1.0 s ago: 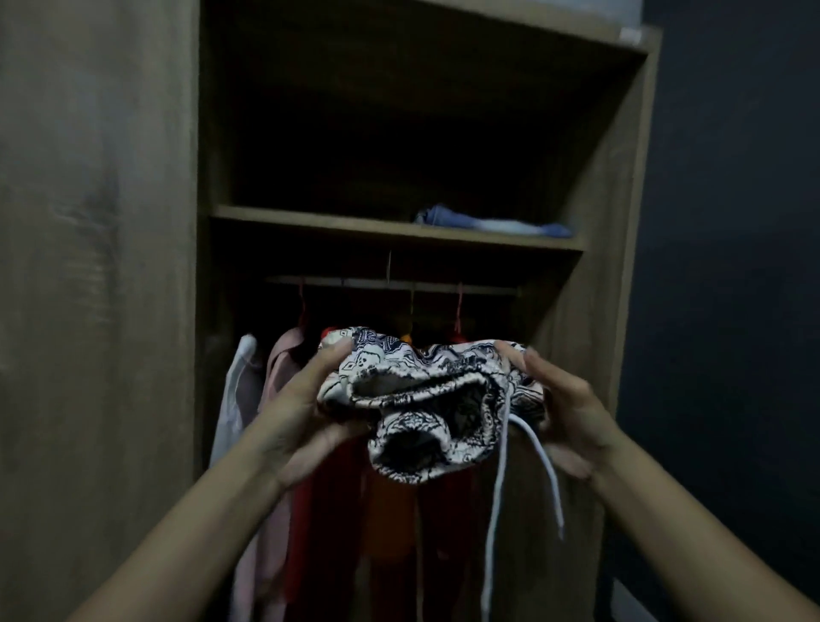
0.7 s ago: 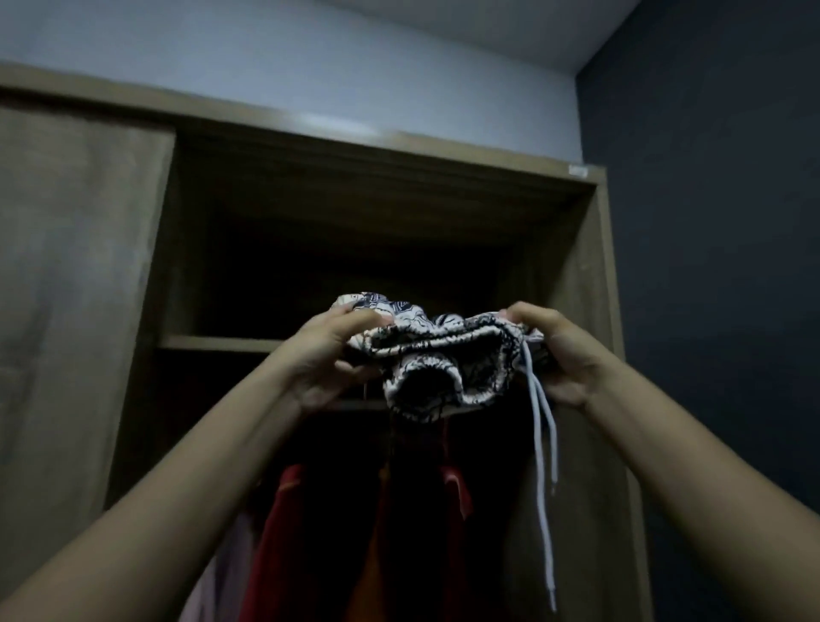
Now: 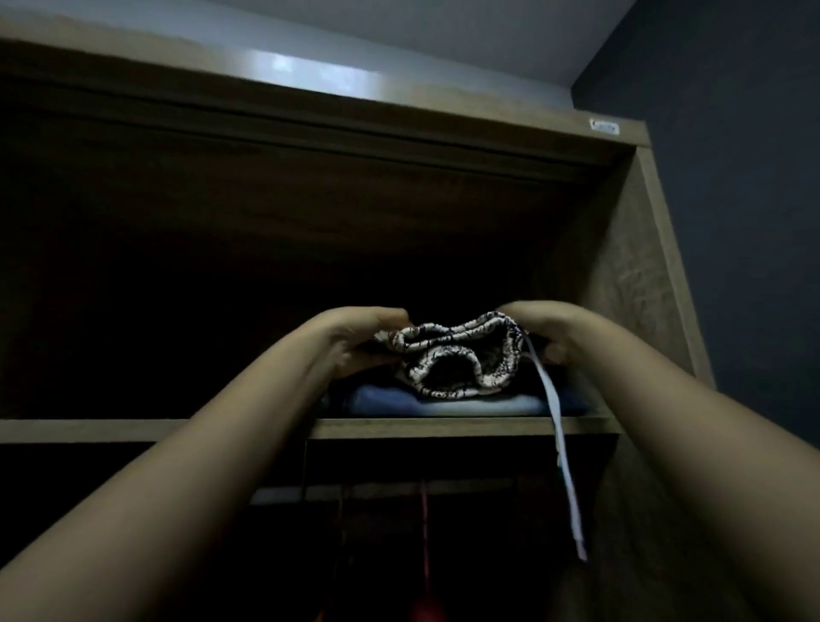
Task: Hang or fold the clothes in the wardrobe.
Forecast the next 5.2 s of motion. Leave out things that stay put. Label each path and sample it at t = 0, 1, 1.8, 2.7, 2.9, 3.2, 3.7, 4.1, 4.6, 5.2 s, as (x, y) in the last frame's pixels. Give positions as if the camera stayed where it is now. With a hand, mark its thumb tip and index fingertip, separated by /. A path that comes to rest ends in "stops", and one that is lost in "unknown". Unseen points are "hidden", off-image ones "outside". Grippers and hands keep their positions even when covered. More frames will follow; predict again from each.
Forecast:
black-and-white patterned drawstring shorts: (451, 357) (457, 357) (459, 370) (459, 360) (459, 363) (454, 368) (446, 362) (436, 366) (436, 366) hidden
left hand: (410, 325)/(412, 327) (432, 386)/(439, 334) (429, 387)/(460, 348) (418, 370)/(450, 341) (414, 373)/(447, 342) (414, 374)/(430, 340) (364, 328)/(381, 291) (167, 567)/(239, 415) unknown
right hand: (482, 329)/(483, 338) (493, 368)/(450, 332) (540, 381)/(473, 348) (502, 303)/(505, 299) (490, 335)/(491, 333) (516, 358)/(468, 359) (528, 367)/(482, 315) outside/(296, 507) unknown

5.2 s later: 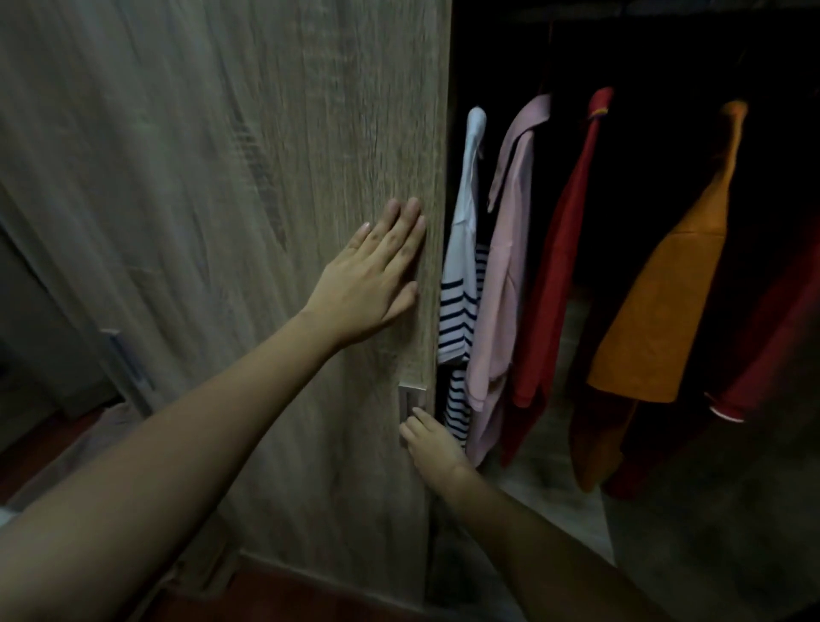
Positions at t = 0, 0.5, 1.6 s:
wooden sliding wardrobe door: (263, 301) (338, 308) outside
left hand: (413, 280)/(414, 217) (495, 281)/(523, 225) outside
right hand: (405, 449)/(388, 419) (476, 465)/(456, 432) outside/(809, 499)

